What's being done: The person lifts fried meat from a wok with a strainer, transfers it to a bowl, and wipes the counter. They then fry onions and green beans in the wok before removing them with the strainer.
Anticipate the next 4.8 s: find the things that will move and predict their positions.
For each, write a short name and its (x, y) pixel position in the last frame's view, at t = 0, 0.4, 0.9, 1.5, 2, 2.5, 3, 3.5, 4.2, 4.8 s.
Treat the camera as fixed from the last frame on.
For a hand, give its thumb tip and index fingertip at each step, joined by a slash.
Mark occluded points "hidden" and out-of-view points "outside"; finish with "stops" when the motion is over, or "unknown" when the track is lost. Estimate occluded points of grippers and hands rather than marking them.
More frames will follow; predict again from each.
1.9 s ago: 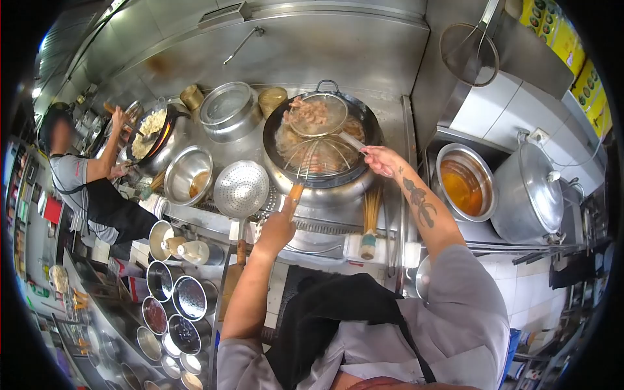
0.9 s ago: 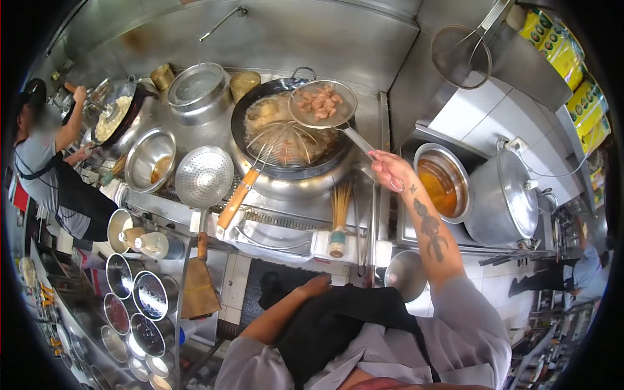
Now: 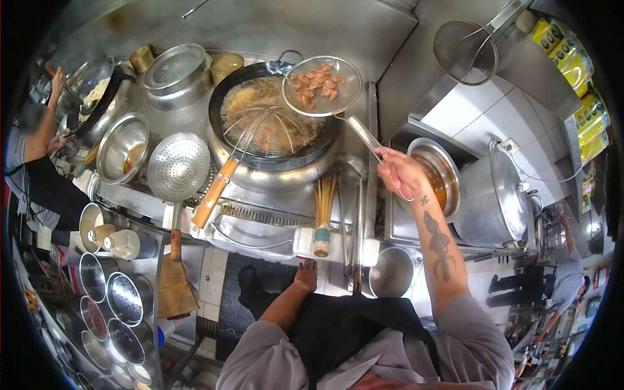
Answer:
fine mesh strainer with metal handle: (323, 87) (325, 85) (314, 69) (286, 51) (280, 68) (274, 46) (268, 68) (272, 51) (266, 78) (272, 54)
brown fried meat pieces: (317, 85) (316, 89) (298, 86) hidden hidden hidden hidden hidden hidden hidden
left hand: (314, 281)/(314, 261) (322, 290)/(324, 279) (268, 307)/(278, 289) (219, 309)/(220, 310) (220, 322)/(219, 325) (216, 323)/(214, 326) (219, 324)/(218, 325) (219, 323)/(217, 324) (214, 322)/(213, 322) (216, 336)/(214, 333)
right hand: (386, 156)/(376, 152) (359, 146)/(354, 144) (345, 135)/(339, 139) (331, 124)/(330, 121) (330, 132)/(331, 135) (336, 124)/(333, 118) (321, 136)/(320, 129) (330, 136)/(330, 129) (316, 139)/(317, 142) (329, 131)/(328, 127)

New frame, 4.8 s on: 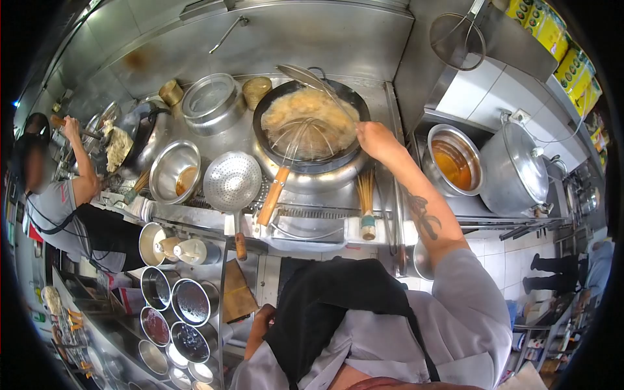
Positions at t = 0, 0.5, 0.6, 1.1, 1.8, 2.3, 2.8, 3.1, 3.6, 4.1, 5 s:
fine mesh strainer with metal handle: (304, 79) (302, 79) (301, 79) (295, 93) (307, 80) (340, 85) (376, 100) (360, 91) (353, 89) (374, 96) (454, 142)
left hand: (278, 328)/(276, 325) (281, 329)/(279, 323) (281, 321)/(279, 315) (277, 322)/(275, 320) (279, 313)/(278, 315) (283, 320)/(280, 314) (286, 319)/(283, 313) (288, 312)/(286, 308) (281, 321)/(281, 320) (289, 315)/(288, 314) (302, 292)/(300, 290)
right hand: (360, 132)/(358, 129) (355, 129)/(353, 127) (353, 129)/(353, 128) (345, 135)/(345, 135) (371, 129)/(369, 128) (409, 143)/(406, 137) (436, 165)/(434, 158) (428, 162)/(426, 155) (407, 164)/(404, 156) (414, 170)/(407, 168) (474, 227)/(470, 219)

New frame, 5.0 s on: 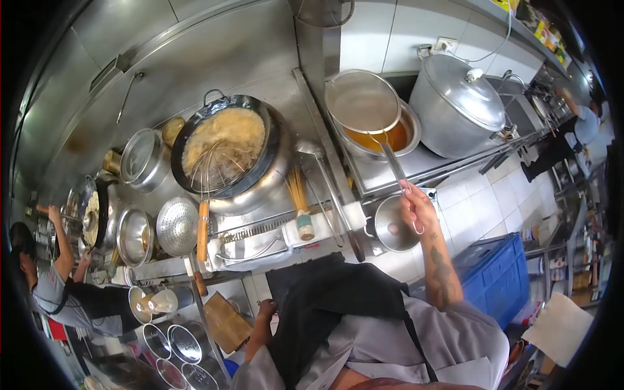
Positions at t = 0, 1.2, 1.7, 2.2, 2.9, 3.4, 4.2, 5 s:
fine mesh strainer with metal handle: (362, 101) (373, 109) stops
white towel: (258, 263) (259, 265) (251, 289) (255, 281) (255, 280) (261, 261) stops
left hand: (277, 302)/(275, 300) (254, 284)/(254, 279) (238, 294)/(246, 285) (232, 288)/(243, 277) (236, 286)/(251, 275) (299, 344)/(304, 347) (303, 283)/(300, 279) (297, 328)/(298, 321)
right hand: (408, 191)/(401, 182) (311, 307)/(311, 294) (236, 304)/(235, 306) (250, 298)/(243, 288) (271, 322)/(258, 311) (309, 273)/(298, 265) (279, 321)/(295, 311) (262, 358)/(276, 352)

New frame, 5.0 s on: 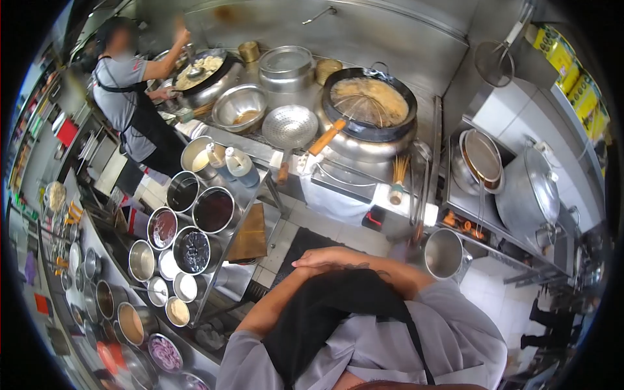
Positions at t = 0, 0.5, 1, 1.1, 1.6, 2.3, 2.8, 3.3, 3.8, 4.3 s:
fine mesh strainer with metal handle: (483, 155) (483, 155) (483, 155) (483, 155) (483, 156) (481, 128) (426, 88) (374, 94) (389, 90) (392, 81)
left hand: (333, 267)/(335, 264) (343, 277)/(347, 275) (278, 289)/(277, 288) (278, 306)/(277, 306) (317, 242)/(314, 246) (387, 235)/(387, 221) (378, 231)/(382, 221) (380, 222)/(383, 216) (337, 133)/(337, 115) (331, 121)/(336, 109)
right hand: (294, 265)/(304, 272) (321, 264)/(328, 273) (473, 234)/(463, 236) (488, 224)/(478, 222) (484, 205)/(480, 200) (487, 187)/(486, 180) (451, 158)/(451, 149) (420, 120)/(417, 114) (432, 121)/(431, 118) (419, 110)/(415, 109)

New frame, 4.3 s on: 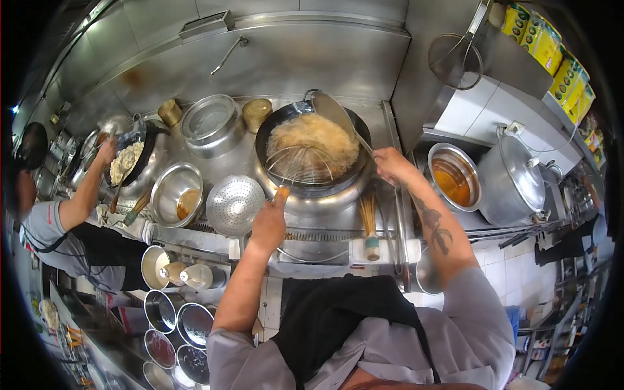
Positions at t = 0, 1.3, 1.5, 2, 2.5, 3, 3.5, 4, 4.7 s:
fine mesh strainer with metal handle: (332, 114) (363, 117) (366, 115) (344, 144) (315, 134) (316, 126) (329, 119) (256, 154) (253, 130)
brown fried meat pieces: hidden hidden hidden hidden hidden (310, 125) (325, 119) (252, 155) (232, 210)
left hand: (275, 215)/(277, 197) (248, 189)/(257, 175) (249, 190)/(256, 174) (246, 189)/(254, 177) (261, 204)/(269, 185) (282, 221)/(288, 196) (297, 231)/(288, 205) (281, 268)/(263, 249) (283, 241)/(269, 219)
right hand: (377, 161)/(372, 159) (416, 136)/(414, 139) (411, 132)/(411, 135) (395, 154)/(394, 158) (367, 170)/(362, 170) (372, 165)/(366, 164) (382, 167)/(375, 167) (330, 181)/(321, 181) (342, 160)/(333, 152)

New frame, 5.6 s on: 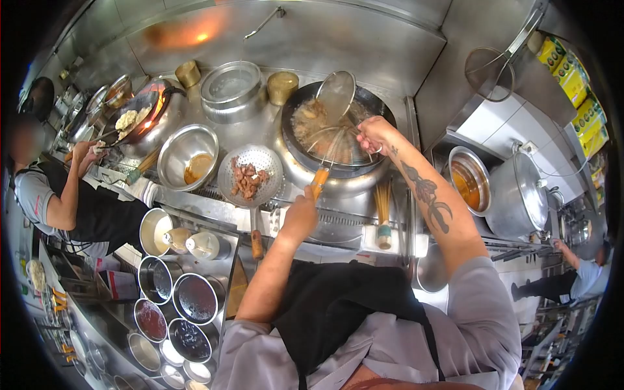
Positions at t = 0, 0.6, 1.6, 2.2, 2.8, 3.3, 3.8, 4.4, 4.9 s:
wire spider strainer with wooden handle: (337, 148) (336, 148) (334, 137) (343, 127) (347, 126) (345, 122) (286, 120) (167, 150) (173, 130)
fine mesh strainer with metal handle: (335, 97) (311, 112) (357, 81) (390, 132) (373, 112) (362, 93) (378, 80) (358, 95) (374, 94)
golden-orange fried meat pieces: hidden hidden (341, 155) (351, 142) (351, 133) (351, 121) (296, 121) (174, 151) (198, 168)
left hand: (310, 209)/(305, 187) (308, 211)/(303, 188) (301, 193)/(298, 181) (310, 180)/(311, 175) (324, 178)/(327, 175) (325, 181)/(328, 177) (282, 198)/(284, 185) (194, 202)/(191, 195) (194, 204)/(185, 194)
right hand: (362, 128)/(361, 128) (355, 155)/(355, 161) (403, 168)/(395, 155) (417, 191)/(410, 184) (405, 189)/(398, 181) (406, 176)/(405, 167) (415, 170)/(408, 161) (401, 175)/(394, 168) (409, 180)/(403, 172)

